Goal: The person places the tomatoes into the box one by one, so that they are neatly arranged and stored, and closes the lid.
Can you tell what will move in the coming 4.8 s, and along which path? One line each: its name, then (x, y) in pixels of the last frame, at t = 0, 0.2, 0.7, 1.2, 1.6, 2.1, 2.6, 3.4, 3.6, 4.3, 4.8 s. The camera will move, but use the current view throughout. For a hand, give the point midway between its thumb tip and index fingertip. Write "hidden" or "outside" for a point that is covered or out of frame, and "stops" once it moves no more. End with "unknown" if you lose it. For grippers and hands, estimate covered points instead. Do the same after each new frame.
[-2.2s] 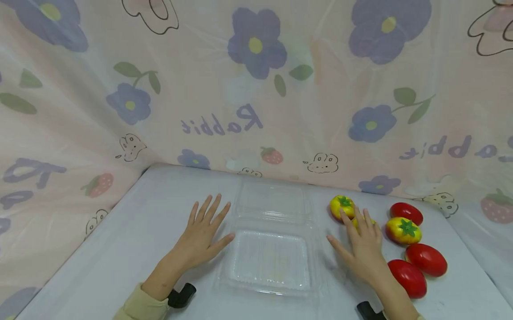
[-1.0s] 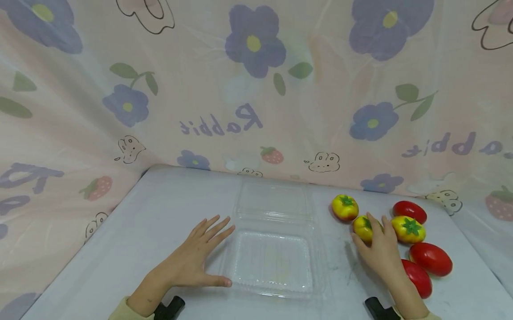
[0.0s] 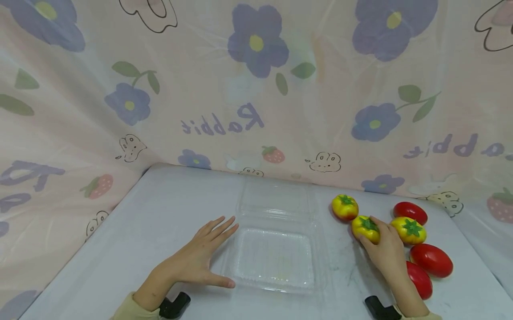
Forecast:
yellow tomato with green stem: (366, 229) (365, 229) (359, 222) (351, 214) (346, 210) (337, 205) (322, 206) (298, 210) (291, 210) (265, 223) (258, 227)
right hand: (370, 229) (368, 228) (362, 222) (354, 214) (350, 209) (339, 203) (325, 205) (300, 210) (293, 211) (267, 224) (259, 225)

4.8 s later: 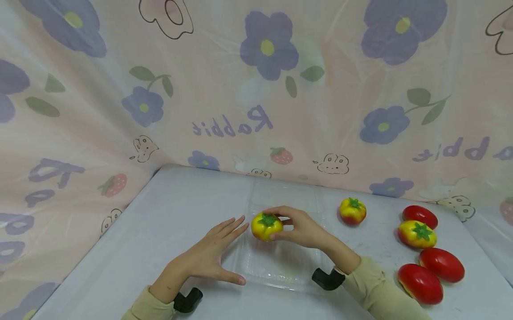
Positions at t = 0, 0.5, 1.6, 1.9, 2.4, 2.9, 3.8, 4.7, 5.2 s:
yellow tomato with green stem: (267, 227) (264, 234) (267, 238) stops
right hand: (268, 225) (264, 231) (276, 225) (284, 220) (302, 213) (313, 215) (329, 219) (345, 219) (352, 214)

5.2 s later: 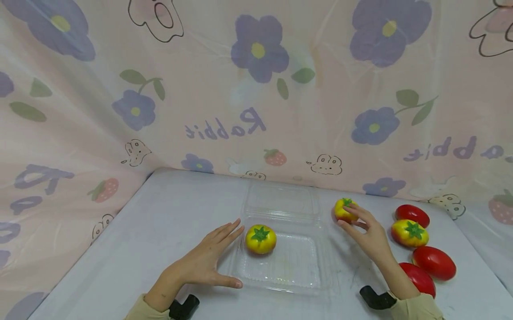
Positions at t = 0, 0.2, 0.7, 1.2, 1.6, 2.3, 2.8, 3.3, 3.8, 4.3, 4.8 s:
yellow-red tomato with green stem: (346, 211) (347, 211) (346, 211) (346, 211) (347, 210) (347, 211) (344, 209) (339, 207) (335, 210) (328, 215) (316, 219)
right hand: (345, 215) (347, 214) (346, 211) (345, 212) (347, 211) (348, 213) (345, 211) (343, 210) (338, 214) (331, 220) (320, 227)

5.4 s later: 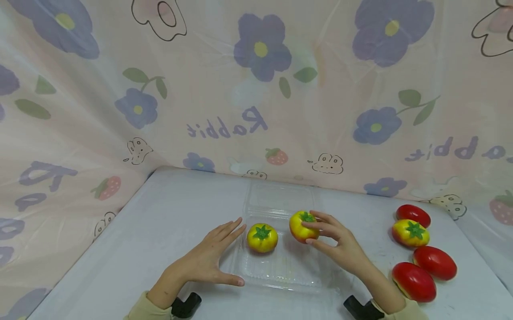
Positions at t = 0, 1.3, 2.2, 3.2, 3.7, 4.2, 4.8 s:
yellow-red tomato with green stem: (305, 227) (290, 236) (291, 238) stops
right hand: (308, 234) (291, 244) (292, 244) (307, 242) (318, 238) (329, 241) (345, 245)

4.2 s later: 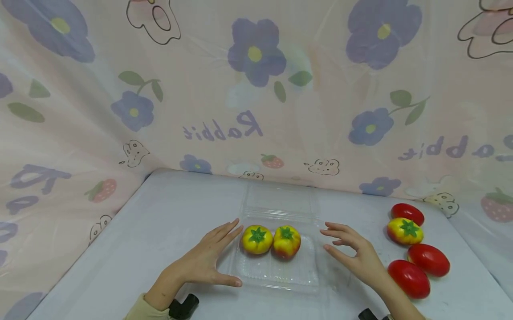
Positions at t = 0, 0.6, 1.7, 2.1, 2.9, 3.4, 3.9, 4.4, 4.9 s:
red oval tomato: (409, 279) (409, 279) (409, 279) (409, 279) (409, 279) (408, 280) (408, 279) (402, 269) (395, 256)
right hand: (325, 240) (341, 244) (372, 248) (383, 253) (402, 269) (404, 273) (404, 275) (400, 267) (396, 254)

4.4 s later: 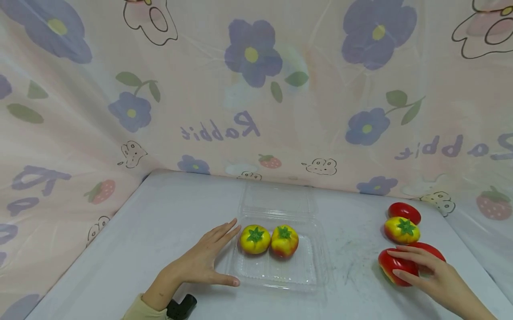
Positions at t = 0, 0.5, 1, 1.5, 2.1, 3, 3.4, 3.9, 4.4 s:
red oval tomato: (398, 267) (391, 254) (384, 244) (369, 235) (353, 230) (327, 231) (320, 232) (313, 233) (308, 233)
right hand: (397, 266) (393, 253) (386, 243) (373, 233) (357, 229) (332, 228) (325, 227) (319, 228) (317, 229)

